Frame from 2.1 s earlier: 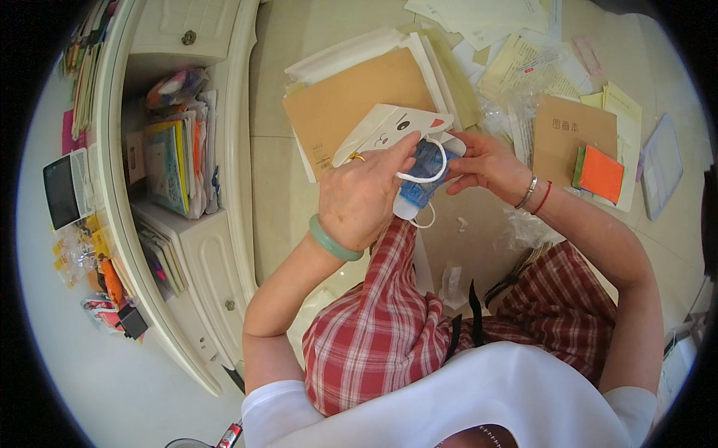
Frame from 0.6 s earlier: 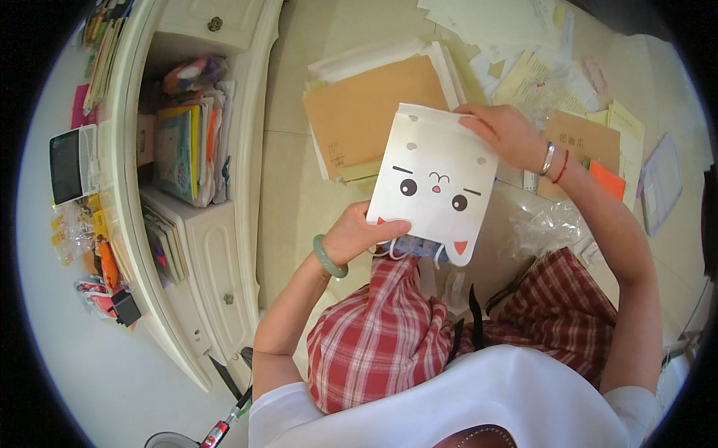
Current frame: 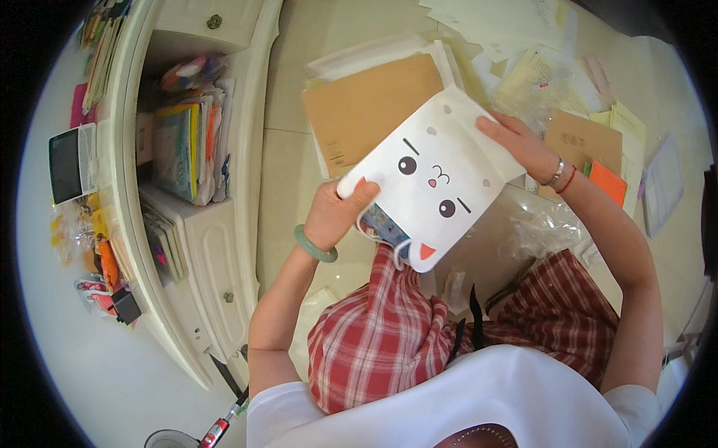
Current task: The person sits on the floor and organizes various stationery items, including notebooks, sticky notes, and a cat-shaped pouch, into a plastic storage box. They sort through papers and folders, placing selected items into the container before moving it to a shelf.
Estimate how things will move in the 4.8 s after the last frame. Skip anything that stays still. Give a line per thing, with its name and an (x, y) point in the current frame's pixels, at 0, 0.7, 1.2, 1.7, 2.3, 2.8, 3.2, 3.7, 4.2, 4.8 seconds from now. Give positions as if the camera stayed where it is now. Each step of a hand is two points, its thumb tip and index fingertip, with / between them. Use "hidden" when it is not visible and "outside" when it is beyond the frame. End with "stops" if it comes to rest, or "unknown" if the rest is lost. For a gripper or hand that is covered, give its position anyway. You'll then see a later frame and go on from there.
white cat-face paper bag: (435, 177) (444, 166) (453, 161) (449, 152) (434, 150) (438, 179) (414, 149) (409, 147) (211, 153) (164, 164)
blue patterned packet: (385, 226) (386, 188) (402, 188) (401, 183) (364, 171) (363, 186) (341, 179) (340, 185) (210, 217) hidden
left hand: (377, 185)/(379, 195) (353, 174)/(362, 180) (371, 191)/(369, 153) (380, 180)/(371, 149) (392, 170)/(382, 159) (391, 189)/(384, 172) (360, 178)/(364, 169) (374, 175)/(371, 164) (211, 191)/(219, 181) (166, 159)/(173, 149)
right hand: (479, 121)/(467, 121) (492, 125)/(466, 136) (504, 120)/(471, 126) (495, 118)/(480, 115) (497, 115)/(484, 121) (488, 106)/(478, 113) (508, 102)/(470, 109) (494, 109)/(465, 109) (498, 108)/(472, 121) (492, 119)/(475, 132)

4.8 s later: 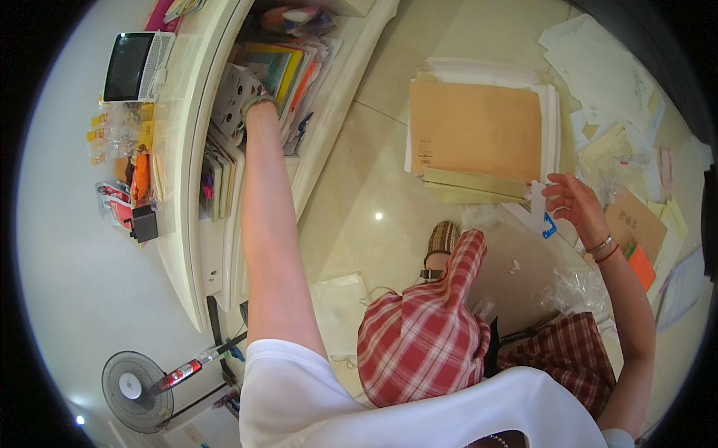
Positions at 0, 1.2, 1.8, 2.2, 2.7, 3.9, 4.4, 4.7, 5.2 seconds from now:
white cat-face paper bag: (236, 101) (239, 103) (245, 101) (235, 100) (247, 89) stops
yellow plastic folder: hidden hidden hidden hidden hidden (607, 395) (584, 399) (591, 381) (596, 341)
orange and multicolored paper pack: (641, 267) (641, 267) (641, 267) (641, 267) (641, 267) (641, 267) (641, 267) (641, 267) (619, 256)
left hand: (240, 97)/(249, 89) (251, 127)/(235, 118) (229, 81)/(219, 77) (251, 88)/(245, 84) (319, 145)/(304, 131) (563, 240)/(576, 235) (556, 236)/(570, 236) (558, 236)/(569, 235) (588, 250)/(603, 214)
right hand: (572, 174)/(552, 179) (559, 186)/(547, 187) (565, 186)/(555, 186) (562, 190)/(553, 192) (580, 231)/(572, 230) (606, 285)/(619, 274) (584, 375)/(594, 388) (577, 363)/(590, 365) (632, 271)/(646, 267)

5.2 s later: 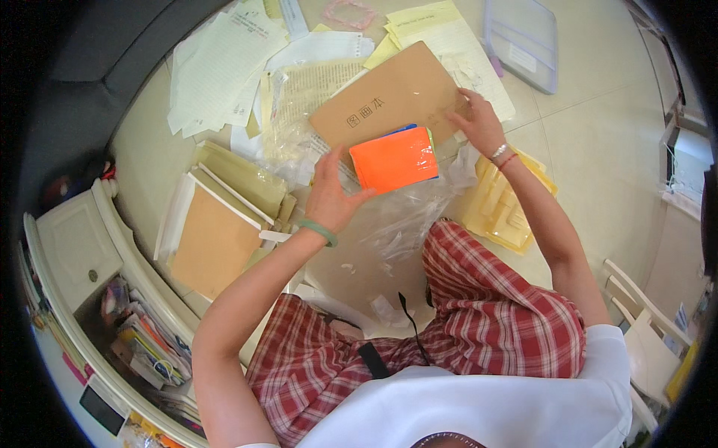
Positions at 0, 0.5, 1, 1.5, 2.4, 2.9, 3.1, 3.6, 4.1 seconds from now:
brown drawing notebook: (390, 106) (344, 122) (525, 134) stops
orange and multicolored paper pack: (394, 159) (369, 163) (519, 159) stops
stack of brown envelopes and papers: (217, 237) (217, 237) (236, 237) (254, 212) (386, 96) (386, 79) stops
pile of loose white papers: (222, 69) (222, 69) (222, 69) (242, 55) outside hidden hidden hidden hidden
long white paper strip: (331, 305) (331, 305) (331, 305) (331, 305) (331, 305) (331, 305) (331, 305) (368, 272) (279, 191)
small crumpled white wrapper: (384, 309) (384, 309) (384, 309) (384, 309) (384, 309) (384, 309) (384, 309) (382, 309) (336, 218)
crinkled clear plastic bag: (406, 222) (406, 222) (406, 222) (406, 222) (406, 222) (406, 222) (445, 182) (466, 160) (466, 160)
small clear plastic sleeve: (294, 279) (294, 279) (294, 279) (294, 279) (294, 279) (296, 267) (322, 210) (336, 135) (336, 135)
left hand: (372, 191)/(345, 150) (340, 203)/(335, 151) (190, 285)/(195, 282) (213, 243)/(206, 238) (322, 115)/(296, 102) (300, 276)/(287, 279) (325, 240)/(317, 236) (367, 322)/(364, 320) (313, 212)/(316, 206)
right hand: (456, 113)/(463, 90) (415, 158)/(406, 122) (250, 81)/(245, 60) (232, 100)/(221, 71) outside (409, 280)/(379, 279) (428, 217)/(403, 213) (398, 327)/(386, 333) (416, 177)/(408, 164)

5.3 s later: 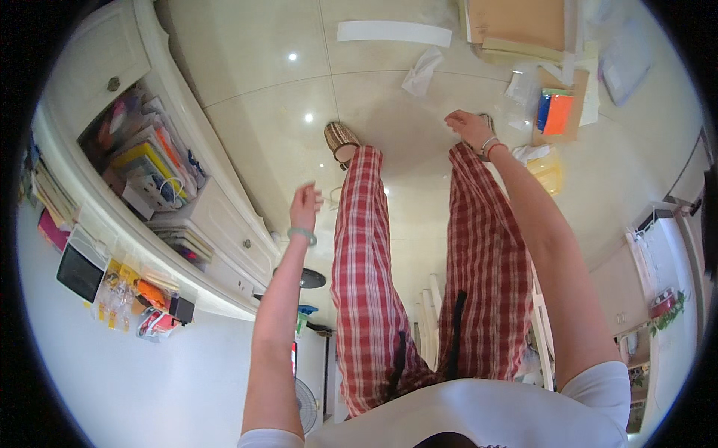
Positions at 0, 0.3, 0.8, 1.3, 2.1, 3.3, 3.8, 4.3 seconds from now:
translucent purple zip document pouch: (626, 62) (626, 62) (626, 62) (626, 62) (626, 62) (643, 74) hidden (671, 229)
left hand: (314, 189)/(317, 185) (349, 296)/(351, 288) (325, 277)/(323, 270) (452, 293)/(451, 277) (562, 261)/(554, 253) (597, 244)/(590, 241) (659, 224)/(677, 199) (625, 265)/(612, 249)
right hand: (452, 122)/(452, 121) (496, 185)/(493, 185) (521, 250)/(514, 247) (540, 262)/(532, 258) (574, 249)/(565, 250) (636, 109)/(630, 111) (699, 201)/(696, 203) (649, 210)/(636, 203)

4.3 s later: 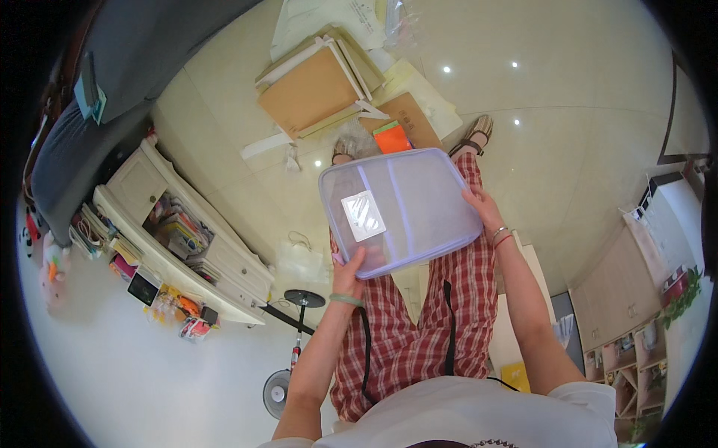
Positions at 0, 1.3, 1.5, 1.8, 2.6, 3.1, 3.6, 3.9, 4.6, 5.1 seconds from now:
translucent purple zip document pouch: (402, 211) (429, 206) (437, 217) (456, 235) (625, 278) (664, 303) (704, 275) hidden hidden hidden
left hand: (360, 248)/(360, 239) (410, 260)/(395, 243) (405, 264)/(391, 241) (400, 262)/(384, 237) (592, 300)/(594, 272) (687, 325)/(693, 300) unknown
right hand: (466, 193)/(469, 190) (458, 264)/(459, 251) (498, 248)/(490, 238) (505, 283)/(506, 267) (601, 351)/(602, 339) (624, 343)/(623, 332) (677, 308)/(679, 298) (689, 294)/(689, 287) unknown

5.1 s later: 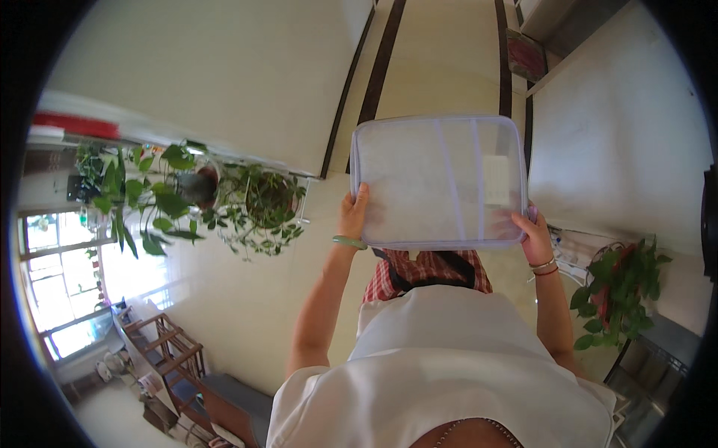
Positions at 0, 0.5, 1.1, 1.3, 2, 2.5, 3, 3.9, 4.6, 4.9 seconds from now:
translucent purple zip document pouch: (440, 181) (433, 36) outside outside outside outside outside outside outside (268, 7)
left hand: (366, 185)/(373, 196) (366, 52)/(375, 58) outside outside outside outside outside outside outside outside
right hand: (519, 214)/(511, 202) (502, 49)/(500, 51) outside outside outside outside outside outside outside outside/(267, 9)

